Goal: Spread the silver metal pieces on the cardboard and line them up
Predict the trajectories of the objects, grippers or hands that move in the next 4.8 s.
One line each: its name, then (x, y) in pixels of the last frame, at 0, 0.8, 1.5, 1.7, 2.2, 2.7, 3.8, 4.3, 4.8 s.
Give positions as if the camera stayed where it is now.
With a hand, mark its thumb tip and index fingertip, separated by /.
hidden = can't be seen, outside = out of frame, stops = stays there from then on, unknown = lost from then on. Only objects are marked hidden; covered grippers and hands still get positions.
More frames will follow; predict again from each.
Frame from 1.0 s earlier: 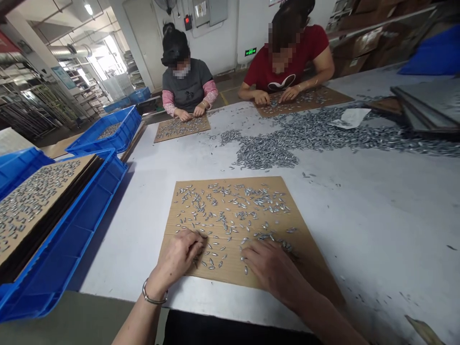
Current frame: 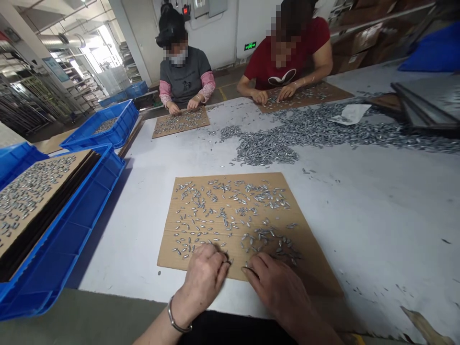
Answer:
left hand: (225, 261)/(227, 264) (221, 259)/(223, 268) (224, 260)/(226, 266) (219, 253)/(224, 255) (211, 247)/(216, 253) (216, 229)/(217, 237) (219, 226)/(221, 233) (207, 221)/(208, 229) (228, 228)/(231, 235)
right hand: (250, 264)/(254, 274) (235, 254)/(235, 264) (252, 248)/(250, 257) (247, 250)/(249, 260) (237, 244)/(238, 253) (237, 224)/(236, 232) (240, 237)/(239, 246) (250, 239)/(248, 250) (259, 236)/(258, 244)

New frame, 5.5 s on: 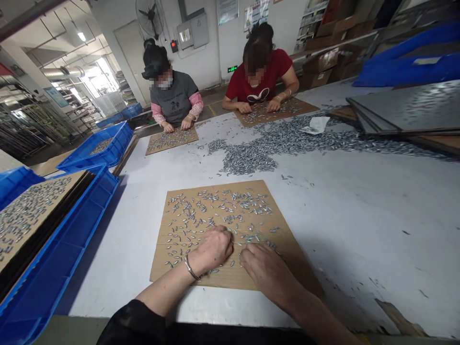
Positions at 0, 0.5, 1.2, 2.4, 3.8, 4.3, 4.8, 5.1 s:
left hand: (229, 242)/(228, 246) (233, 247)/(231, 251) (209, 229)/(212, 234) (206, 233)/(209, 237) (194, 228)/(196, 233) (203, 222)/(204, 227) (205, 219)/(205, 224) (197, 219)/(197, 225)
right hand: (247, 257)/(247, 268) (245, 239)/(244, 247) (237, 237)/(237, 245) (219, 230)/(219, 236) (216, 221)/(217, 226) (216, 212)/(218, 216) unknown

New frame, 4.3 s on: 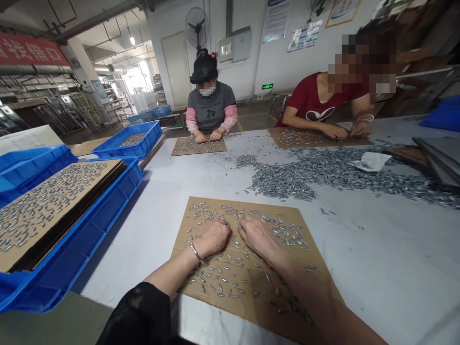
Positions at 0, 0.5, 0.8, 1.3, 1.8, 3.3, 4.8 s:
left hand: (225, 234)/(225, 240) (228, 232)/(227, 237) (219, 229)/(218, 236) (210, 231)/(211, 237) (224, 237)/(223, 239) (194, 231)/(195, 238) (195, 224)/(194, 230)

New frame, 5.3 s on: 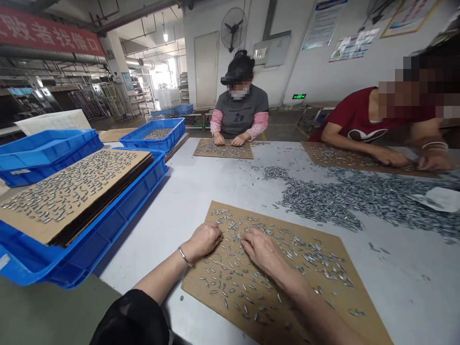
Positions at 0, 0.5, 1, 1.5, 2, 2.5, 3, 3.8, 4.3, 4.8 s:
small silver metal pieces: (256, 261) (254, 259) (252, 257) (249, 256) (248, 255) stops
left hand: (220, 236)/(218, 243) (207, 227)/(210, 233) (207, 230)/(210, 236) (208, 230)/(209, 237) (208, 230)/(209, 237) (208, 230)/(208, 237) (206, 226)/(209, 228) (210, 228)/(212, 234) (211, 229)/(213, 233) (206, 223)/(210, 226)
right hand: (245, 240)/(243, 247) (247, 235)/(246, 241) (250, 238)/(249, 243) (232, 234)/(233, 240) (232, 228)/(235, 234) (226, 225)/(229, 231) (225, 223)/(225, 227) (224, 224)/(224, 228) (223, 233)/(222, 237) (221, 220)/(222, 224)

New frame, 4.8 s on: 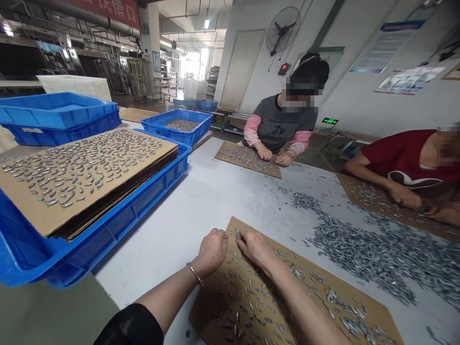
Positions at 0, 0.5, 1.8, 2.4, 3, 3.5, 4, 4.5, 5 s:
small silver metal pieces: (267, 292) (268, 284) (266, 277) stops
left hand: (223, 239)/(226, 242) (228, 228)/(228, 232) (235, 222)/(243, 220) (233, 223)/(237, 226) (232, 221)/(236, 225) (234, 221)/(235, 226) (234, 223)/(234, 227) (231, 224)/(233, 227) (228, 218)/(230, 223)
right hand: (240, 239)/(240, 244) (259, 240)/(260, 247) (252, 232)/(246, 233) (250, 224)/(247, 228) (261, 240)/(262, 246) (247, 235)/(248, 241) (254, 230)/(252, 234) (249, 226)/(246, 228) (263, 230)/(261, 232)

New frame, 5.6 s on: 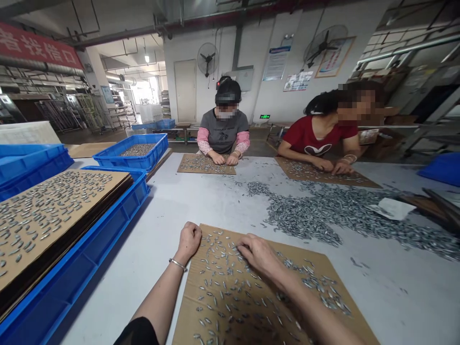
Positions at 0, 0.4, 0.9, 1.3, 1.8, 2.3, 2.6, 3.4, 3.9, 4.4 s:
right hand: (241, 246)/(237, 250) (224, 251)/(226, 259) (224, 256)/(223, 263) (235, 247)/(231, 252) (249, 247)/(246, 251) (239, 248)/(236, 254) (230, 238)/(229, 241) (252, 238)/(252, 244) (224, 230)/(222, 232) (220, 231)/(216, 233)

